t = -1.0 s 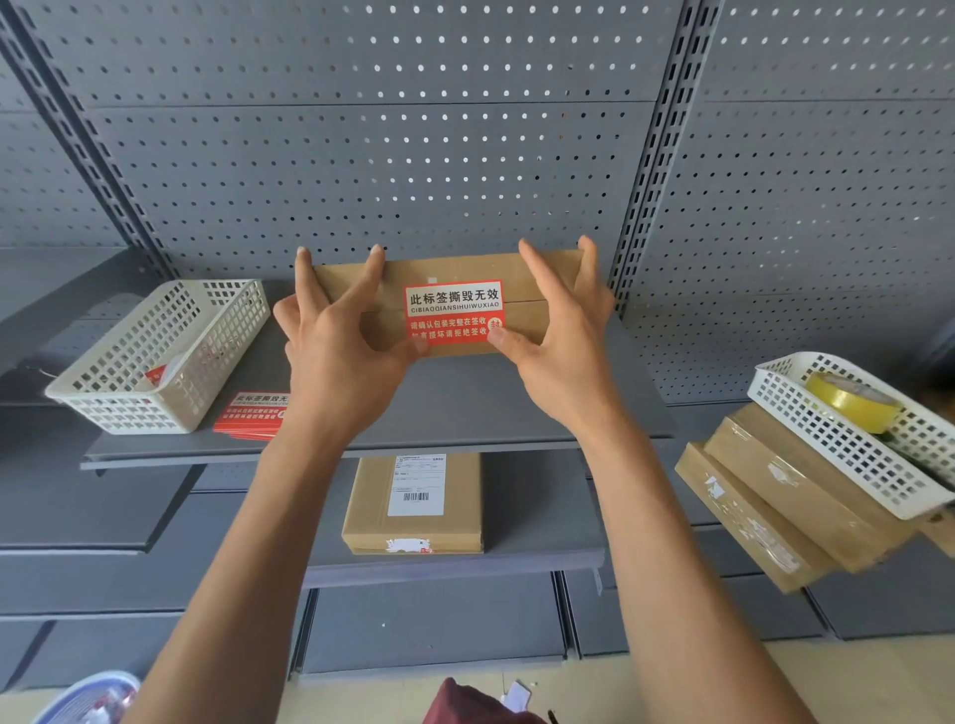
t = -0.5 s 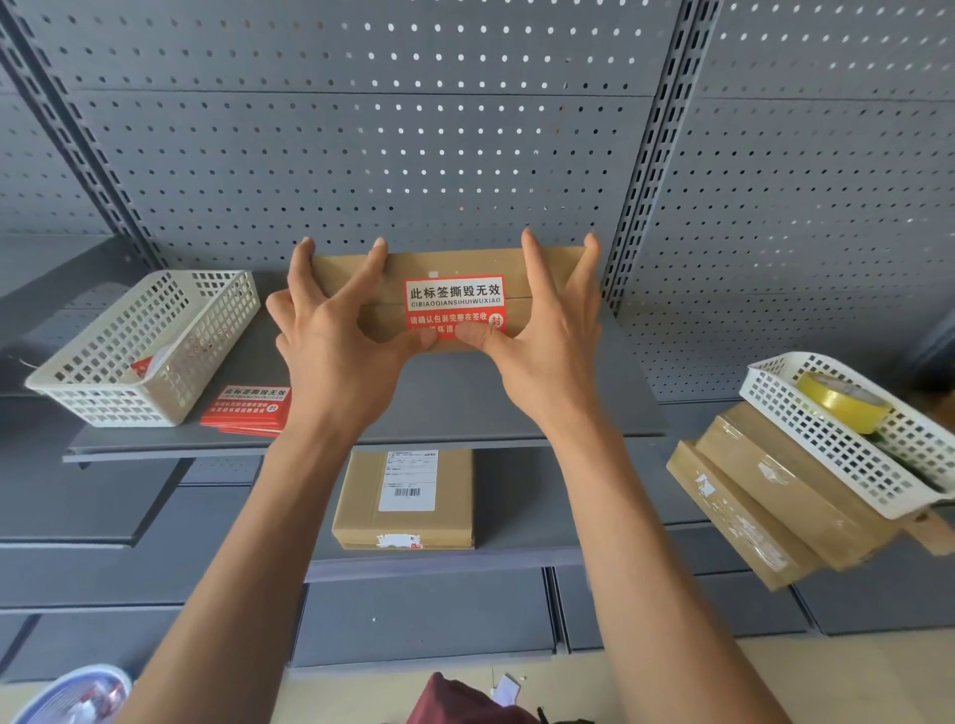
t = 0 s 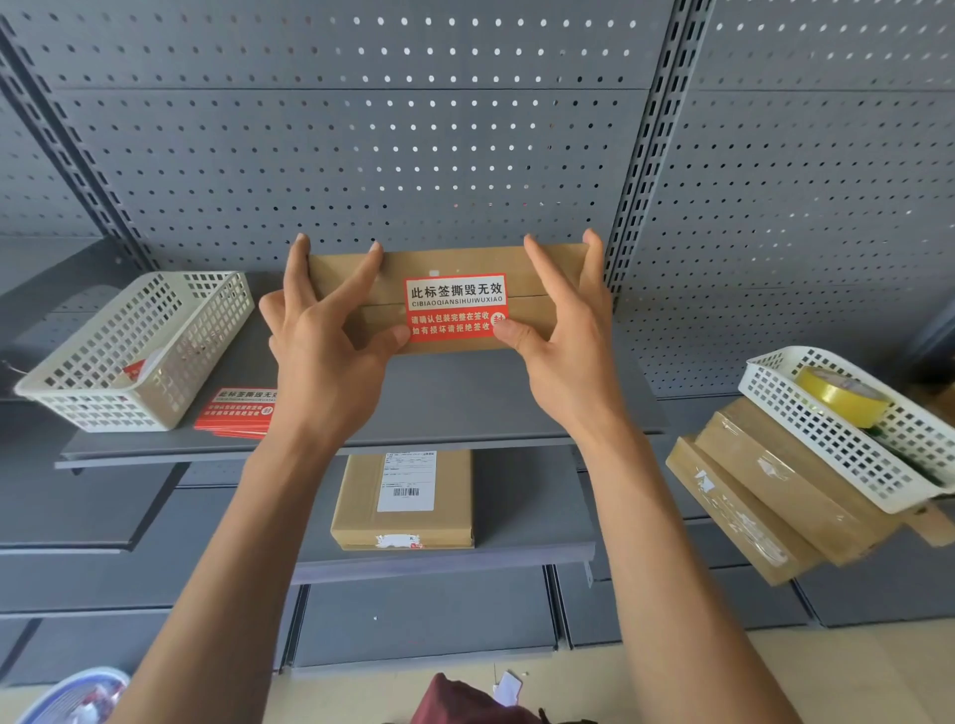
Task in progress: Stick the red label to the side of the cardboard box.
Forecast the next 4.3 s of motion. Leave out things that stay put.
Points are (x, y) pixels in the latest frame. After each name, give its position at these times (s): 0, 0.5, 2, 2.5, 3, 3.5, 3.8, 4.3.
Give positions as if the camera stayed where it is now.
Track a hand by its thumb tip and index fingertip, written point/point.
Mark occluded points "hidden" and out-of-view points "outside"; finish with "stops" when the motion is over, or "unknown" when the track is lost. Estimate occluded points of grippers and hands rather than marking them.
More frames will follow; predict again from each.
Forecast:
cardboard box with red and white label: (449, 297) (443, 301) (444, 312) (452, 304) (450, 307) (452, 315) (445, 318) (443, 321)
left hand: (403, 330)/(379, 246) (435, 282)/(382, 254) (399, 292)/(383, 260) (444, 349)/(391, 246) (420, 343)/(387, 256) (390, 365)/(388, 290) (394, 395)/(392, 322) (397, 407)/(394, 347)
right hand: (497, 323)/(529, 239) (448, 275)/(528, 235) (502, 286)/(516, 255) (482, 337)/(523, 244) (486, 330)/(520, 249) (517, 356)/(514, 283) (512, 381)/(505, 313) (499, 398)/(495, 340)

